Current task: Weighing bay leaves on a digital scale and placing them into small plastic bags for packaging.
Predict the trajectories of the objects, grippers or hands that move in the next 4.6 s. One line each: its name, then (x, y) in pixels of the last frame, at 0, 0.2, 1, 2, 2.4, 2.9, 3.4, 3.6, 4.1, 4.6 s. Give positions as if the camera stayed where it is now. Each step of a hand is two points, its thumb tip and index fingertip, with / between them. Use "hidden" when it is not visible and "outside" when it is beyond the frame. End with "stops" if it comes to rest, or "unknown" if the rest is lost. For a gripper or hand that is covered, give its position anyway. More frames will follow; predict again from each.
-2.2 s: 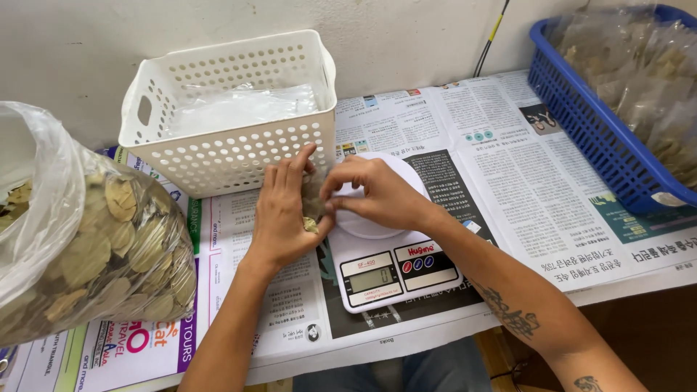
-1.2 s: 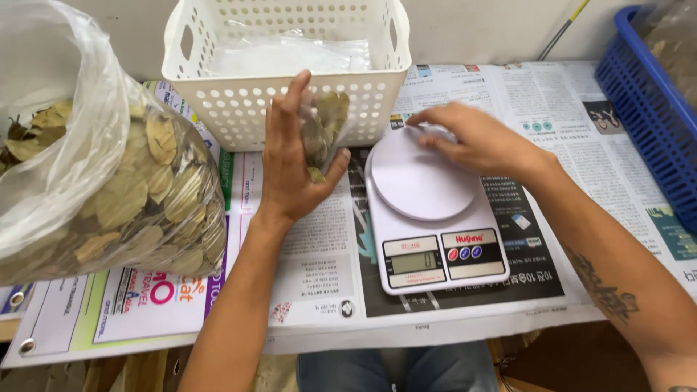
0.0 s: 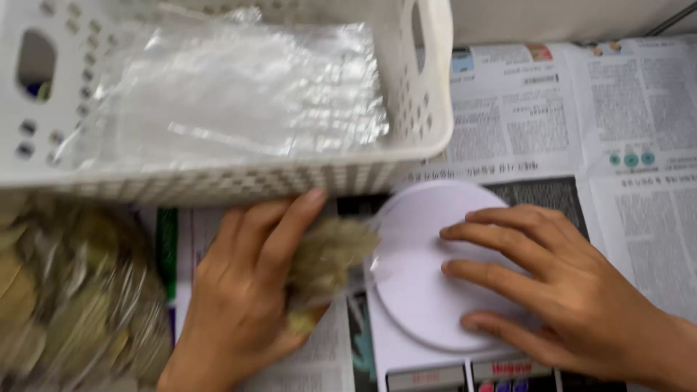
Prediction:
small clear bag of bay leaves: (330, 259) (343, 256) (370, 311) (425, 286) (430, 302) (430, 301) (414, 277) (438, 275) (426, 297) (433, 296)
left hand: (323, 285)/(311, 198) (349, 290)/(315, 195) (393, 339)/(349, 231) (424, 315)/(412, 282) (435, 338)/(426, 256) (431, 333)/(416, 244) (431, 327)/(418, 251) (429, 319)/(419, 267) (431, 332)/(416, 263) (415, 341)/(416, 294)
right hand: (464, 318)/(447, 268) (456, 358)/(449, 337) (469, 339)/(455, 361) (457, 336)/(456, 304) outside/(416, 369) outside/(399, 338) (438, 377)/(425, 342) (431, 359)/(440, 319) outside/(415, 346) (462, 344)/(510, 343)

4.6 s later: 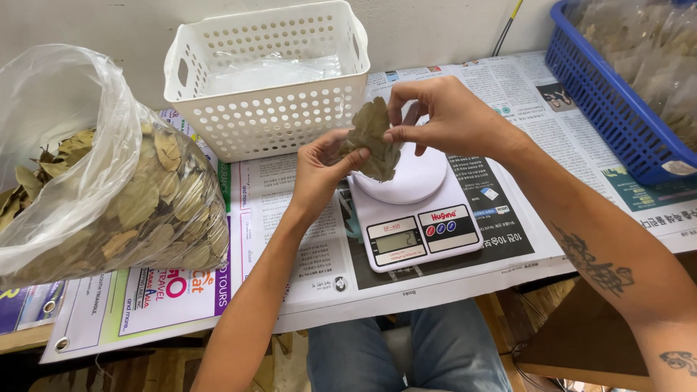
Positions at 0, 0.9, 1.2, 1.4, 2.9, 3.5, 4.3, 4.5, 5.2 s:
small clear bag of bay leaves: (375, 139) (388, 157) stops
handful of dried bay leaves: hidden hidden hidden hidden hidden hidden (8, 112) (69, 83) (386, 105)
left hand: (367, 155)/(365, 134) (332, 136)/(336, 139) (338, 137)/(341, 136) (344, 141)/(345, 135) (284, 237)/(281, 222) (288, 236)/(281, 224) (274, 238)/(272, 229) (236, 227)/(239, 217) (390, 104)/(379, 101)
right hand: (385, 140)/(401, 128) (446, 86)/(448, 100) (457, 82)/(457, 101) (444, 88)/(447, 111) (12, 176)/outside unknown

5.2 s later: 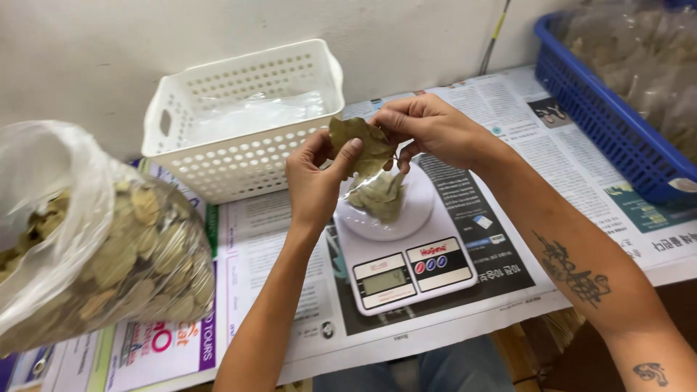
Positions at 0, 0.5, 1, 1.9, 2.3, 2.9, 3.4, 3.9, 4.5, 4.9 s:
small clear bag of bay leaves: (376, 192) (385, 179) (383, 185) (385, 179) (387, 180) (392, 182) (390, 186) (377, 188) stops
handful of dried bay leaves: (359, 142) (418, 121) (426, 128) (410, 157) (416, 154) hidden hidden hidden hidden hidden
single dried bay leaf: hidden hidden (461, 221) (461, 221) (461, 221) (461, 221) (461, 221) (459, 223) (465, 158) (121, 180)
left hand: (363, 140)/(353, 137) (423, 193)/(357, 135) (404, 208)/(359, 134) (411, 203)/(367, 129) (415, 202)/(372, 130) (414, 204)/(384, 135) (420, 212)/(392, 138) (357, 161)/(345, 122) (364, 157)/(357, 137) (354, 160)/(341, 153)
right hand: (376, 113)/(371, 136) (432, 107)/(424, 97) (434, 118)/(439, 112) (426, 148)/(424, 145) (420, 141)/(416, 139) (394, 153)/(394, 159) (429, 124)/(432, 115) (470, 238)/(449, 209) (477, 167)/(485, 153) (180, 179)/(165, 160)

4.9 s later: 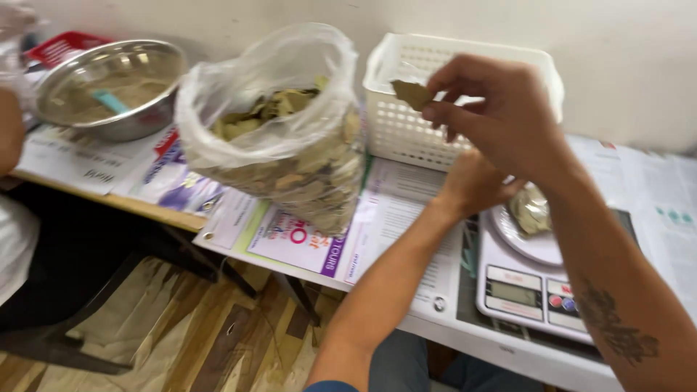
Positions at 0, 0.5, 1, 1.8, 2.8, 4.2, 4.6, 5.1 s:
small clear bag of bay leaves: (530, 208) (530, 208) (552, 217) (603, 206) outside outside hidden hidden
left hand: (525, 175)/(514, 164) (536, 165)/(551, 152) (555, 201)/(547, 160) (585, 219)/(583, 197) (565, 213)/(561, 231) (556, 222)/(545, 240) (578, 225)/(578, 232) (546, 181)/(539, 184)
right hand: (425, 116)/(428, 96) (351, 96)/(332, 90) (618, 198)/(616, 209) (601, 228)/(644, 153) outside outside outside outside

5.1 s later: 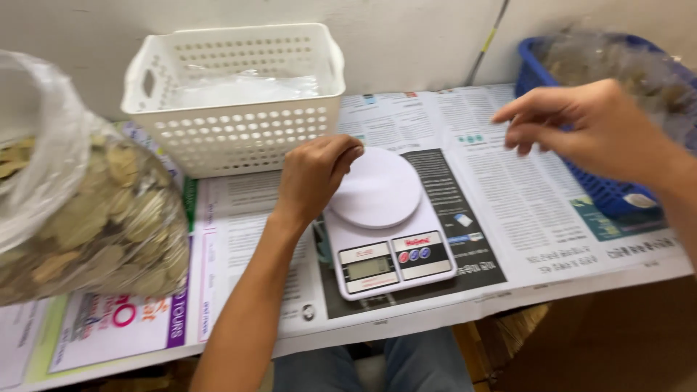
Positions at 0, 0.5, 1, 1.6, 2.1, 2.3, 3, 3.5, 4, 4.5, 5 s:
small empty clear plastic bag: hidden hidden (248, 81) outside (357, 124) (362, 144) (351, 142) (355, 141) (355, 140) (356, 137) (363, 143)
left hand: (358, 148)/(355, 153) (234, 112)/(237, 122) (180, 115)/(187, 115) (256, 108)/(260, 116) (337, 128)/(292, 100) (354, 133)/(348, 123) (350, 142)/(337, 141) (377, 156)/(317, 85) (392, 177)/(326, 93) (366, 168)/(324, 95) (348, 175)/(341, 99)
right hand: (514, 138)/(498, 124) (281, 76)/(278, 66) (239, 98)/(237, 79) outside (389, 93)/(383, 108) (376, 117)/(373, 131) (375, 128)/(379, 99) (365, 133)/(387, 140) (366, 134)/(371, 138) (349, 152)/(364, 134) (386, 118)/(372, 129)

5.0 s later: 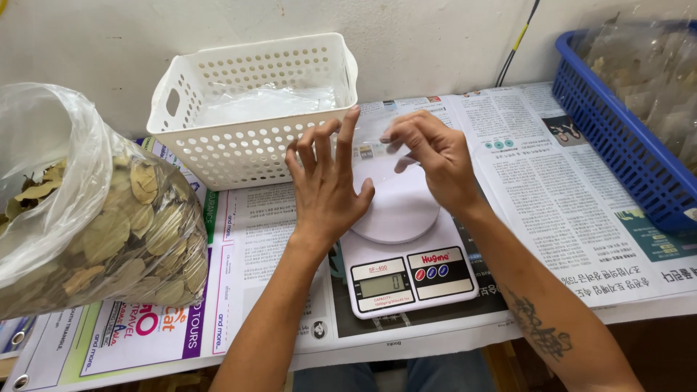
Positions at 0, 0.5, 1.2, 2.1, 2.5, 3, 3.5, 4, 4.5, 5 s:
small empty clear plastic bag: (377, 152) (385, 158) (382, 160) (264, 229) (227, 269) (209, 281) (200, 284) (210, 282) stops
left hand: (364, 184)/(353, 109) (366, 190)/(371, 113) (382, 192)/(374, 116) (291, 253)/(215, 184) (245, 301)/(188, 226) (213, 325)/(188, 229) (198, 330)/(188, 232) (214, 325)/(194, 231) (212, 328)/(194, 233) (206, 329)/(197, 234)
right hand: (399, 127)/(385, 138) (397, 154)/(384, 145) (378, 174)/(374, 155) (275, 128)/(267, 105) outside (80, 187)/(38, 172) (100, 185)/(64, 196) (64, 150)/(5, 176) (54, 215)/(41, 215) (58, 217)/(39, 220)

